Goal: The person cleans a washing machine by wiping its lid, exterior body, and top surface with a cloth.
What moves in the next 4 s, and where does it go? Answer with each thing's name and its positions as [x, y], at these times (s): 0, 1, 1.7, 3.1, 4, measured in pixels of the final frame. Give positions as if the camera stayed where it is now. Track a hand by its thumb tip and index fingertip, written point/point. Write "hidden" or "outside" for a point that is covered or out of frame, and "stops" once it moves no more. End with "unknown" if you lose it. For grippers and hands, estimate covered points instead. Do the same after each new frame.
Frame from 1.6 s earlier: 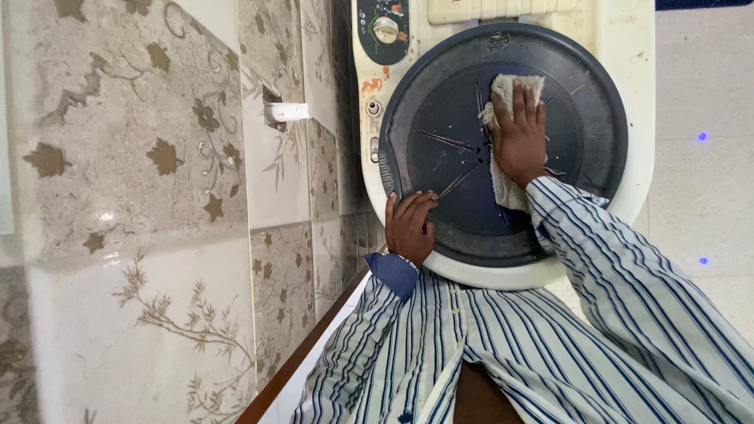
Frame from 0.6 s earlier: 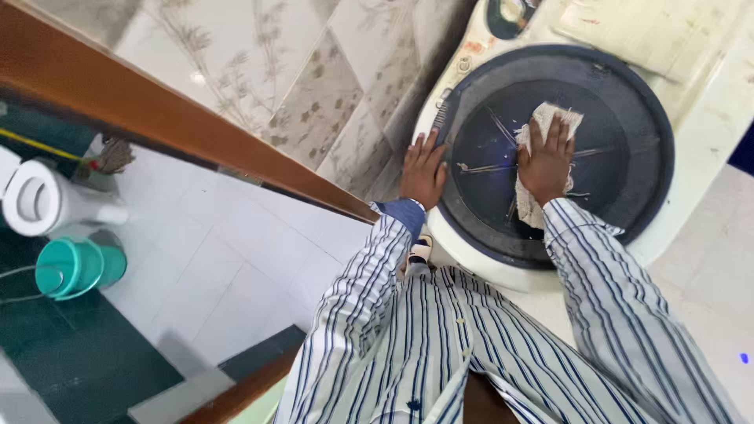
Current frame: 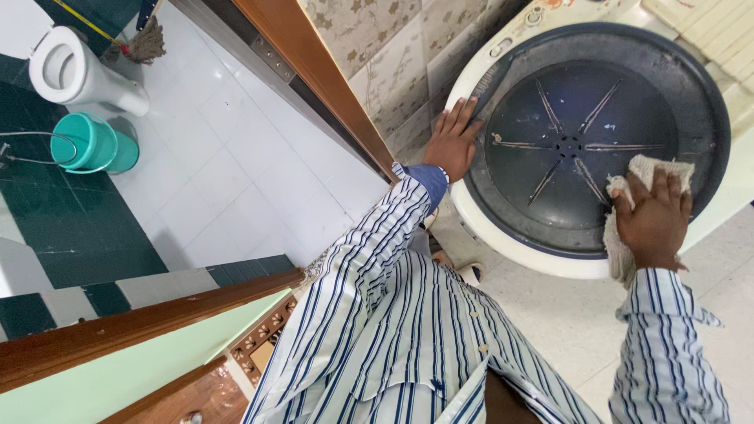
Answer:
frayed beige cloth with a red stripe: [642, 210] [517, 58] [516, 112] [535, 218] [499, 138]
left hand: [471, 145]/[482, 119] [474, 158]/[489, 144] [464, 156]/[473, 148] [466, 146]/[478, 137] [452, 154]/[476, 128]
right hand: [613, 191]/[628, 175] [485, 55]/[498, 31] [487, 109]/[492, 82] [508, 216]/[522, 199] [469, 139]/[478, 113]

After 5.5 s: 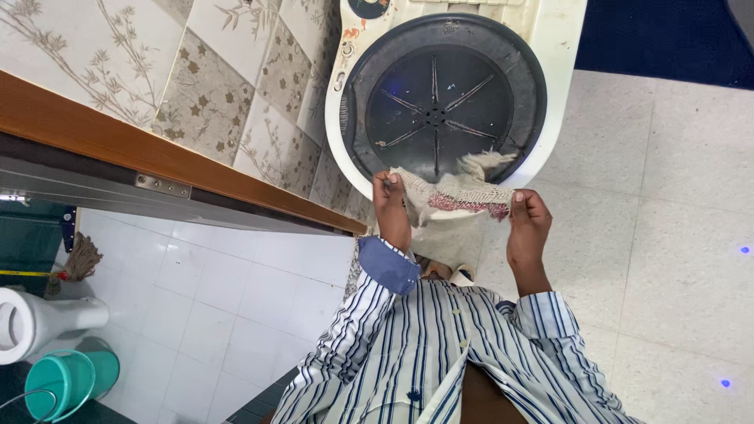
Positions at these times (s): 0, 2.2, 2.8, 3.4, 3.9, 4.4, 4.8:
frayed beige cloth with a red stripe: [455, 206] [436, 85] [468, 133] [456, 168] [452, 125] [459, 107] [395, 135]
left hand: [397, 176]/[399, 180] [418, 177]/[420, 166] [408, 172]/[414, 160] [316, 123]/[321, 121] [422, 143]/[412, 117] [395, 171]/[397, 161] [399, 182]/[400, 174]
right hand: [515, 193]/[505, 200] [425, 111]/[429, 90] [454, 180]/[466, 156] [595, 157]/[595, 159] [465, 141]/[481, 109] [473, 97]/[488, 78] [395, 171]/[387, 156]

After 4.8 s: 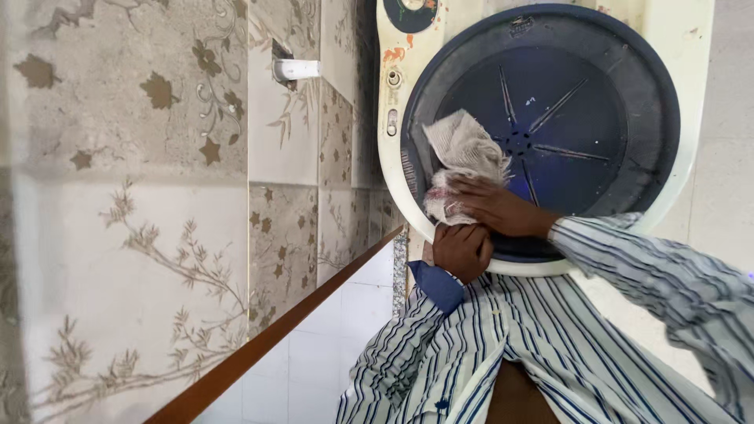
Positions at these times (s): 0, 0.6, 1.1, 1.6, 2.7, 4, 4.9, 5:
frayed beige cloth with a red stripe: [462, 171] [439, 131] [504, 87] [580, 144] [489, 203] [496, 184] [505, 154] [454, 201]
left hand: [485, 239]/[484, 227] [481, 231]/[479, 220] [473, 227]/[472, 213] [471, 228]/[471, 213] [443, 223]/[443, 200] [443, 213]/[446, 199] [443, 214]/[444, 196] [443, 211]/[438, 187]
right hand: [467, 214]/[450, 193] [411, 172]/[405, 143] [474, 99]/[487, 73] [598, 152]/[607, 114] [473, 256]/[474, 228] [491, 250]/[483, 228] [486, 157]/[491, 129] [449, 208]/[443, 182]

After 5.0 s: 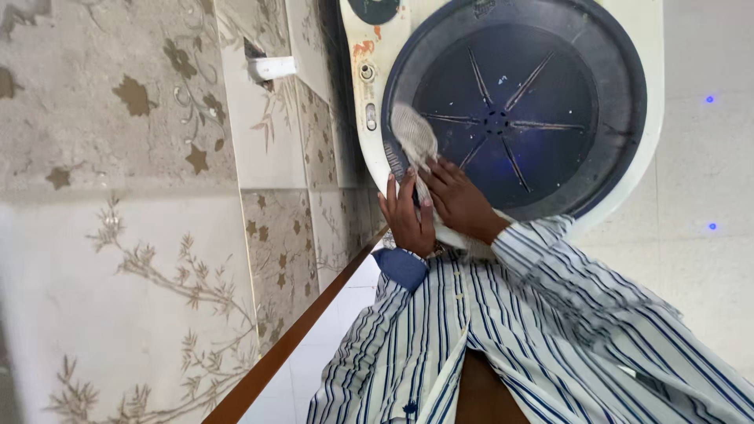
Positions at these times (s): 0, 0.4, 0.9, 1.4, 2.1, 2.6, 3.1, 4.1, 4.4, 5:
frayed beige cloth with a red stripe: [436, 188] [549, 111] [454, 178] [507, 187] [501, 221] [518, 213] [533, 209] [507, 229] [641, 92] [545, 143]
left hand: [426, 199]/[419, 177] [426, 194]/[410, 169] [424, 198]/[410, 179] [439, 212]/[426, 194] [488, 232]/[486, 233] [479, 224]/[476, 239] [544, 206]/[523, 224] [470, 222]/[464, 209] [572, 63]/[556, 49] [486, 223]/[489, 217]
right hand: [432, 196]/[423, 172] [537, 28]/outside [456, 193]/[439, 172] [498, 204]/[501, 186] [520, 227]/[511, 219] [576, 202]/[562, 187] [527, 215]/[508, 184] [533, 214]/[517, 194] [711, 56]/[723, 31] [595, 175]/[606, 154]

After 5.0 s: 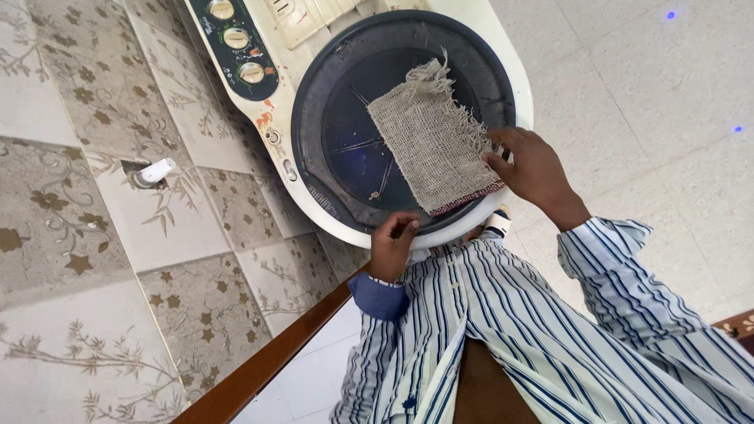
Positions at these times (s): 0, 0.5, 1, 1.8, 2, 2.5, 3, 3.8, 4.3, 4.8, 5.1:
frayed beige cloth with a red stripe: [434, 144] [428, 167] [390, 60] [416, 69] [359, 133] [456, 58] [499, 98] [423, 24] [431, 162] [508, 128] [530, 123]
left hand: [415, 226]/[416, 219] [392, 212]/[386, 195] [390, 196]/[386, 178] [366, 182]/[355, 168] [368, 176]/[351, 160] [377, 175]/[370, 166] [381, 173]/[367, 159] [374, 165]/[352, 147] [374, 166]/[356, 154] [372, 174]/[361, 168] [369, 176]/[359, 167]
right hand: [485, 158]/[493, 137] [420, 173]/[420, 137] [361, 82]/[369, 42] [391, 99]/[394, 62] [344, 175]/[334, 141] [432, 106]/[428, 70] [486, 130]/[475, 113] [391, 56]/[391, 15] [437, 210]/[417, 202] [467, 184]/[463, 157] [524, 153]/[516, 143]

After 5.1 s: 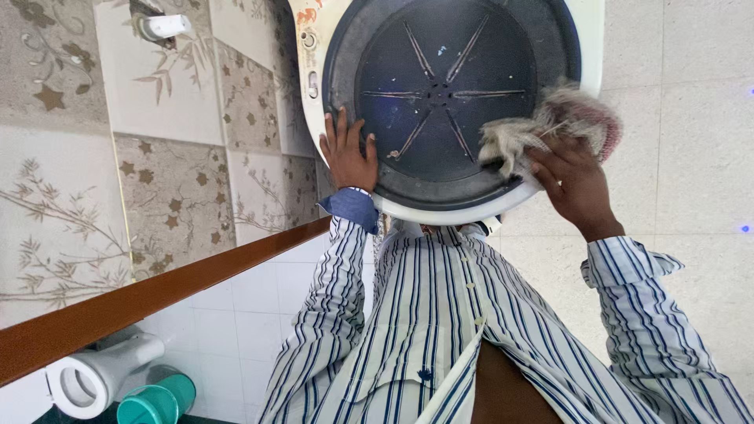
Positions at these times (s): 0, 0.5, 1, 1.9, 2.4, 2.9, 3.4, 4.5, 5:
frayed beige cloth with a red stripe: [551, 135] [406, 169] [392, 153] [493, 33] [414, 163] [448, 167] [395, 175] [489, 143] [424, 107]
left hand: [369, 134]/[361, 120] [348, 153]/[346, 127] [357, 160]/[351, 136] [359, 132]/[347, 112] [366, 142]/[360, 126] [358, 150]/[354, 137] [350, 149]/[348, 140] [393, 161]/[395, 156] [422, 153]/[418, 127]
right hand: [533, 165]/[528, 152] [372, 175]/[369, 147] [367, 176]/[357, 154] [477, 28]/outside [398, 176]/[391, 149] [432, 181]/[441, 156] [370, 189]/[365, 159] [473, 158]/[472, 150] [411, 142]/[396, 119]

